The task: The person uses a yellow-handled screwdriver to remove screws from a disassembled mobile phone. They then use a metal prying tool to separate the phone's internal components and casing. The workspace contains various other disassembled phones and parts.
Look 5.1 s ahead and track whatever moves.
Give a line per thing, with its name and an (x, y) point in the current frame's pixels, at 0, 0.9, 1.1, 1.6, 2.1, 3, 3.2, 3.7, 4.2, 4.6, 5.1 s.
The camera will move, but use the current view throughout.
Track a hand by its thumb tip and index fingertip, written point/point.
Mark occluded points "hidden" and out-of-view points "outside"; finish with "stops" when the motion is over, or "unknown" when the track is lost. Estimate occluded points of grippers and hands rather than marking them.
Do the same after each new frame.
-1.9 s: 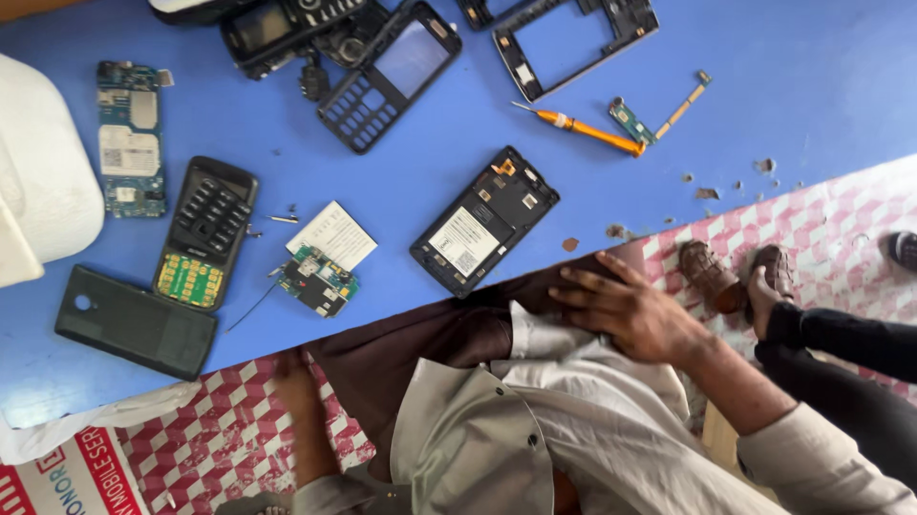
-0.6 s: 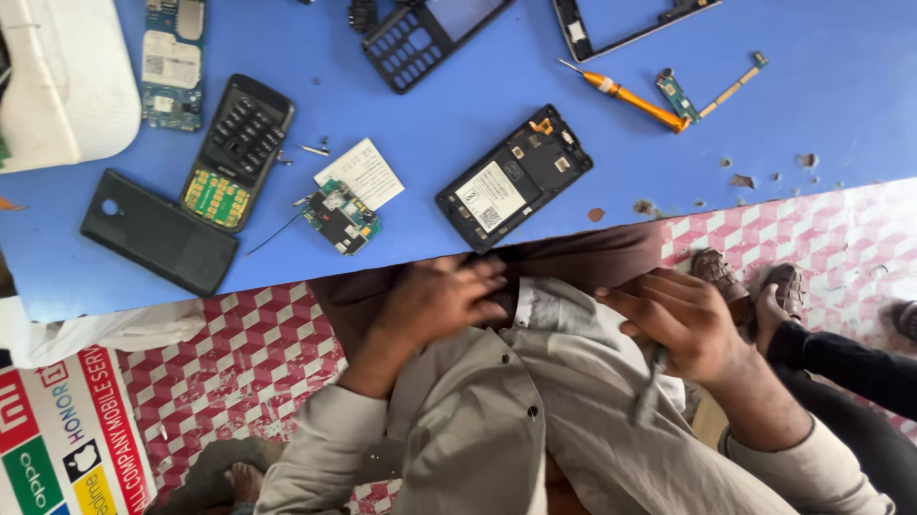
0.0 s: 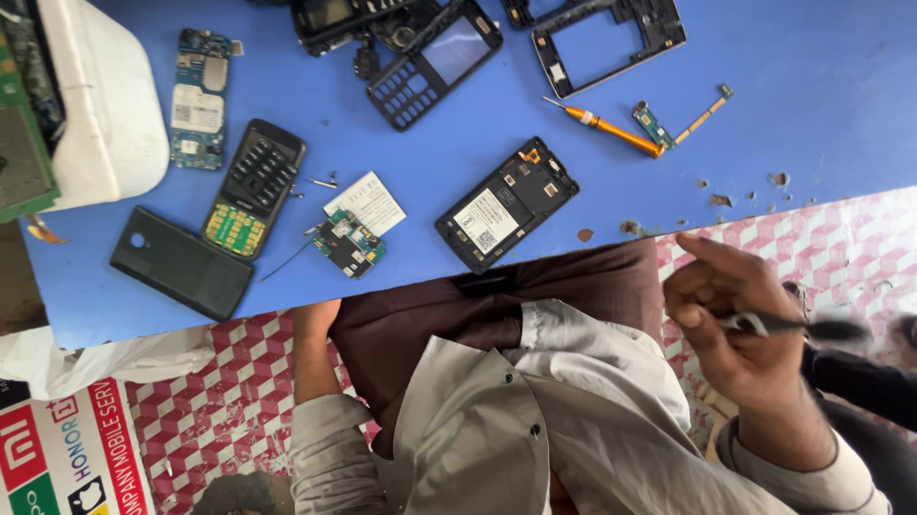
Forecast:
dark gray toothbrush-like tool: (781, 326) (511, 247) (498, 255) (499, 261) (502, 253) (540, 285) (556, 252) (557, 293) (595, 246) (536, 257) (645, 216)
left hand: (339, 263)/(331, 253) (412, 387)/(393, 313) (471, 324)/(410, 277) (486, 259)/(424, 189) (490, 263)/(429, 179) (487, 273)/(473, 211) (495, 273)/(471, 211) (489, 265)/(473, 214) (448, 233)/(447, 190) (446, 228)/(453, 181) (458, 239)/(466, 198)
right hand: (686, 306)/(698, 244) (567, 281)/(521, 246) (554, 295)/(519, 259) (559, 308)/(514, 266) (571, 304)/(525, 265) (584, 307)/(562, 278) (585, 294)/(566, 264) (603, 317)/(581, 287) (628, 293)/(598, 259) (587, 313)/(554, 275) (660, 274)/(646, 265)

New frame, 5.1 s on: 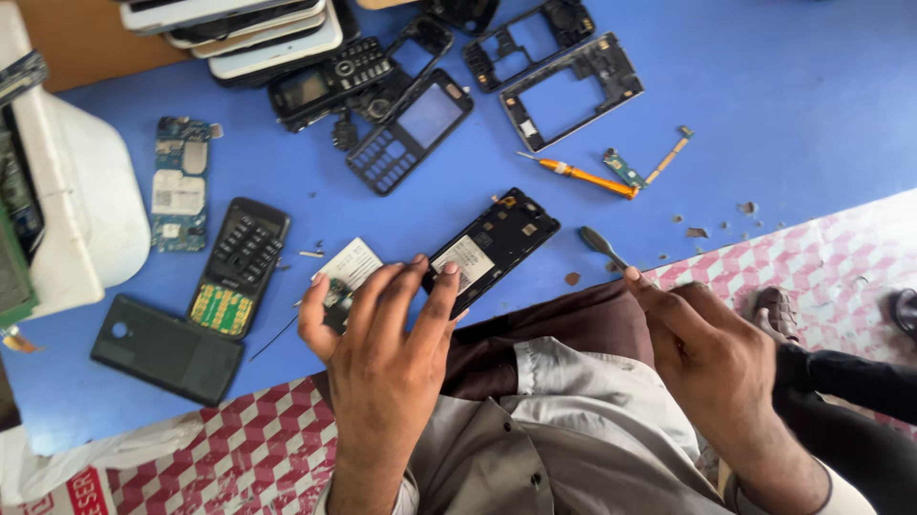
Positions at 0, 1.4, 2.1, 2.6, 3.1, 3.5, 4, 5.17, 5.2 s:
dark gray toothbrush-like tool: (619, 263) (530, 300) (525, 255) (570, 280) (559, 226) (526, 251) (487, 280) (469, 297) (469, 297)
left hand: (447, 307)/(450, 270) (492, 311)/(439, 265) (490, 308)/(459, 277) (488, 310)/(456, 275) (490, 310)/(445, 267) (490, 313)/(445, 268) (489, 310)/(416, 260) (483, 306)/(398, 254) (482, 306)/(398, 254)
right hand: (641, 317)/(627, 309) (594, 308)/(559, 285) (579, 303)/(542, 256) (644, 317)/(602, 278) (597, 263)/(565, 231) (580, 281)/(541, 250) (545, 315)/(505, 276) (534, 322)/(483, 293) (533, 322)/(480, 294)

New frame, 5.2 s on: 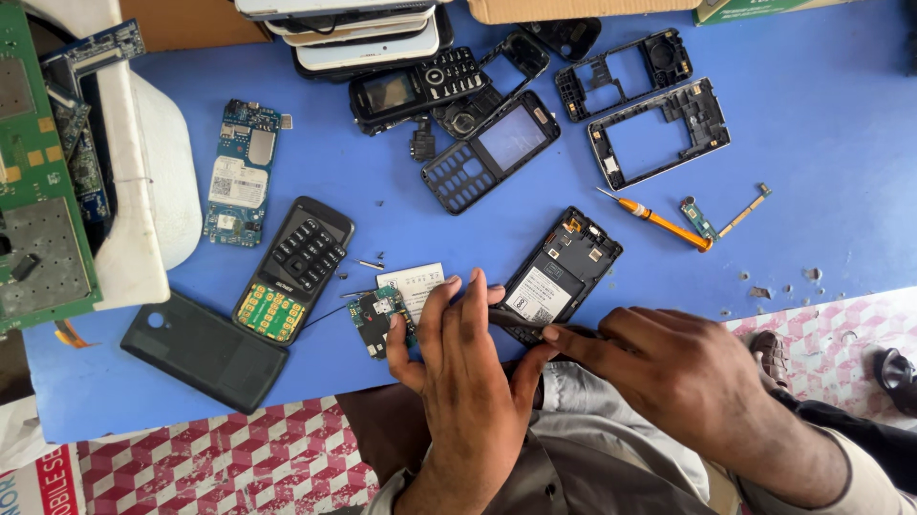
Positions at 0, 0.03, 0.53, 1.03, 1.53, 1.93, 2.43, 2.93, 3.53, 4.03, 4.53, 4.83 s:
black smartphone chassis with white label: (557, 276) (558, 277) (564, 275) (570, 268) (562, 271) (568, 273) (581, 283) (587, 292) (583, 282) (580, 274) (577, 268) (587, 270)
dark gray toothbrush-like tool: (537, 329) (538, 330) (549, 329) (588, 328) (692, 251) (681, 253) (678, 261) (607, 308) (620, 298) (612, 290) (584, 320) (754, 231)
left hand: (553, 341)/(472, 279) (552, 341)/(473, 279) (559, 341)/(481, 278) (561, 334)/(487, 274) (552, 339)/(527, 284) (539, 340)/(540, 288) (546, 341)/(536, 276) (553, 342)/(548, 264) (554, 333)/(533, 263) (554, 327)/(525, 261) (550, 323)/(510, 256) (557, 320)/(543, 258)
right hand: (603, 363)/(557, 329) (602, 364)/(554, 330) (621, 369)/(582, 339) (653, 353)/(614, 322) (706, 293)/(701, 280) (723, 299)/(708, 266) (696, 310)/(699, 267) (642, 346)/(627, 309) (656, 340)/(638, 300) (652, 341)/(630, 302) (652, 350)/(612, 315) (775, 280)/(775, 244)

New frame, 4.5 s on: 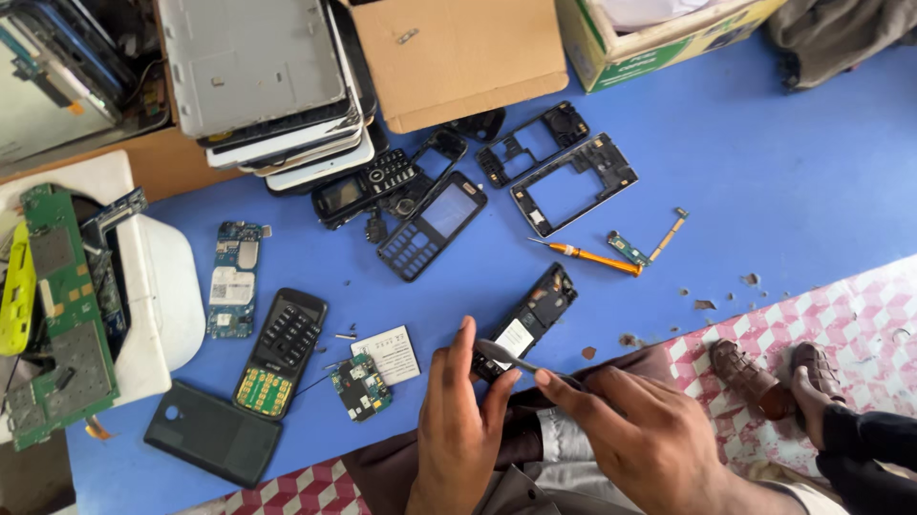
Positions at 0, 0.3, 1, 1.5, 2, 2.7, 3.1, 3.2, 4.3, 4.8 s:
dark gray toothbrush-like tool: (529, 368) (660, 269) (591, 291) (590, 297) (614, 308) (609, 318) (612, 314) (588, 313) (633, 321) (637, 320)
left hand: (512, 374)/(463, 319) (516, 370)/(488, 317) (523, 380)/(493, 317) (529, 376)/(508, 320) (525, 374)/(517, 321) (529, 370)/(523, 318) stops
right hand: (597, 387)/(548, 361) (691, 309)/(676, 279) (630, 331)/(603, 296) (630, 337)/(604, 303) (670, 350)/(629, 309) (667, 352)/(631, 324) (665, 349)/(625, 316) (642, 347)/(600, 315) (683, 356)/(643, 319) (696, 348)/(652, 321)

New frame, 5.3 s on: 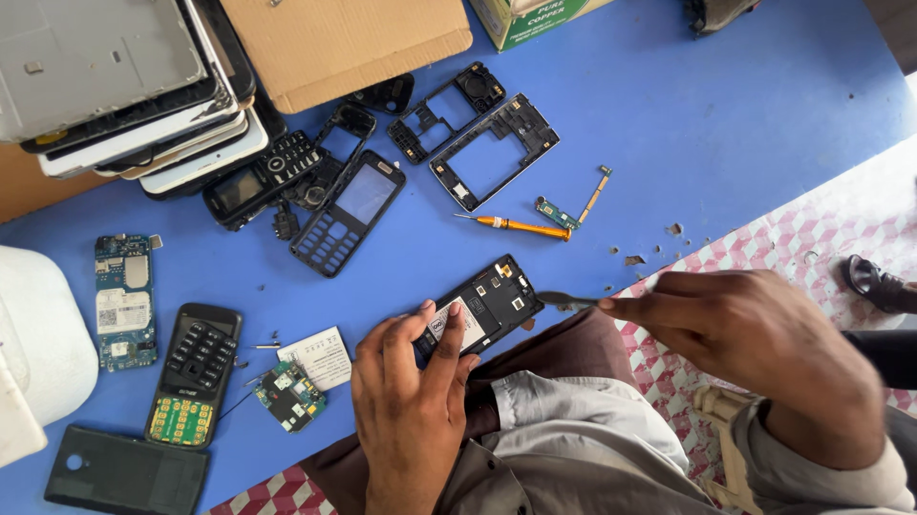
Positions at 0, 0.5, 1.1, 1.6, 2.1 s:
dark gray toothbrush-like tool: (589, 302) (595, 280) (582, 281) (618, 272) (567, 315)
left hand: (471, 358)/(457, 305) (470, 358)/(457, 305) (470, 357)/(459, 304) (475, 357)/(442, 312) (476, 349)/(430, 318)
right hand: (645, 329)/(614, 305) (642, 312)/(611, 288) (621, 304)/(608, 289) (651, 303)/(646, 287) (624, 356)/(590, 314)

